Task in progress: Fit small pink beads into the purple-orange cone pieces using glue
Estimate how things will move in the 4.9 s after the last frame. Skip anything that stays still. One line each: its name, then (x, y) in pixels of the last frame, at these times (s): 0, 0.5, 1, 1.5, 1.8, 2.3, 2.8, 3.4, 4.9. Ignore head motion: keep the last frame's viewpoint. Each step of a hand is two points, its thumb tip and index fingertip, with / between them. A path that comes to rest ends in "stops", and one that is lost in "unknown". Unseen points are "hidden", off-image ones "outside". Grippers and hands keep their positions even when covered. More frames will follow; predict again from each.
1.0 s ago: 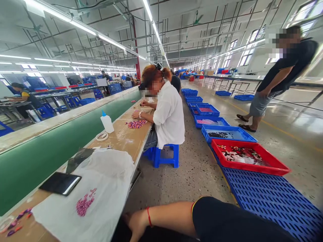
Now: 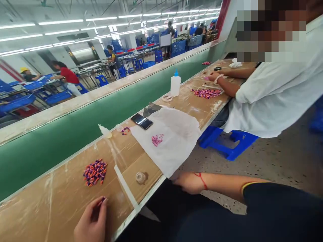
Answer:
purple-orange cone piece: (102, 200) (103, 201) (103, 205) (107, 203) (121, 210) (152, 189) (159, 187) (161, 183) (152, 186)
small pink bead: hidden hidden hidden hidden hidden (153, 173) (156, 175) (158, 176) hidden
left hand: (104, 203)/(101, 201) (106, 199)/(104, 199) (109, 201)/(109, 199) (108, 203)/(109, 201) (121, 203)/(123, 207) (160, 187)/(155, 171) (161, 185)/(160, 178) (158, 176)/(161, 182) (151, 180)/(152, 187)
right hand: (184, 196)/(180, 197) (167, 137)/(166, 138) (164, 138)/(165, 139) (165, 136)/(165, 138) (155, 152)/(159, 156) (155, 172)/(156, 176) (157, 175)/(152, 178) (159, 176)/(160, 180) (153, 179)/(154, 186)

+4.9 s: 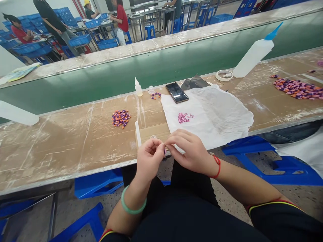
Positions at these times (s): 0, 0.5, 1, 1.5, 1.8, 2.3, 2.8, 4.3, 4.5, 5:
purple-orange cone piece: (165, 149) (167, 149) (145, 151) (142, 152) (142, 152) (141, 151) (149, 154) (153, 154) (154, 153) (152, 146)
small pink bead: hidden (168, 146) hidden hidden hidden (149, 144) (152, 152) (154, 153) (155, 151) hidden
left hand: (166, 144)/(164, 150) (164, 147)/(166, 154) (145, 149)/(146, 153) (144, 154)/(145, 153) (144, 154)/(144, 152) (144, 156)/(138, 152) (151, 159)/(146, 154) (154, 157)/(151, 156) (155, 157)/(152, 155) (148, 147)/(151, 148)
right hand: (169, 144)/(167, 149) (170, 146)/(172, 150) (159, 140)/(163, 142) (155, 139)/(158, 140) (154, 140)/(158, 141) (148, 145)/(154, 147) (154, 152)/(157, 156) (158, 152)/(160, 161) (159, 152)/(159, 159) (171, 134)/(165, 135)

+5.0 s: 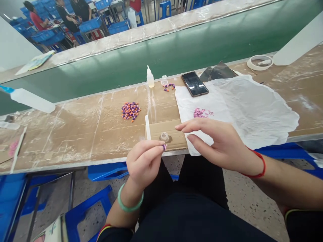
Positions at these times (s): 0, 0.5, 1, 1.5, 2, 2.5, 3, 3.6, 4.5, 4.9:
purple-orange cone piece: (164, 147) (139, 138) stops
purple-orange cone piece: hidden hidden hidden hidden (134, 122) (160, 140) (184, 148) (183, 151) (175, 149) (171, 144)
small pink bead: hidden hidden hidden hidden hidden hidden hidden (188, 148) (184, 148) (180, 143)
left hand: (160, 147)/(164, 149) (130, 124)/(131, 125) (134, 118)/(135, 120) (134, 118)/(134, 120) (134, 120)/(134, 122) (161, 137)/(159, 142) (186, 148)/(187, 154) (190, 151)/(182, 155) (179, 148)/(179, 153) (175, 142)/(176, 149)
right hand: (188, 135)/(181, 136) (191, 134)/(190, 135) (203, 126)/(201, 128) (200, 122)/(199, 123) (195, 118)/(194, 119) (196, 124)/(196, 128) (191, 145)/(192, 153) (191, 147)/(192, 155) (184, 147)/(189, 153) (179, 144)/(183, 147)

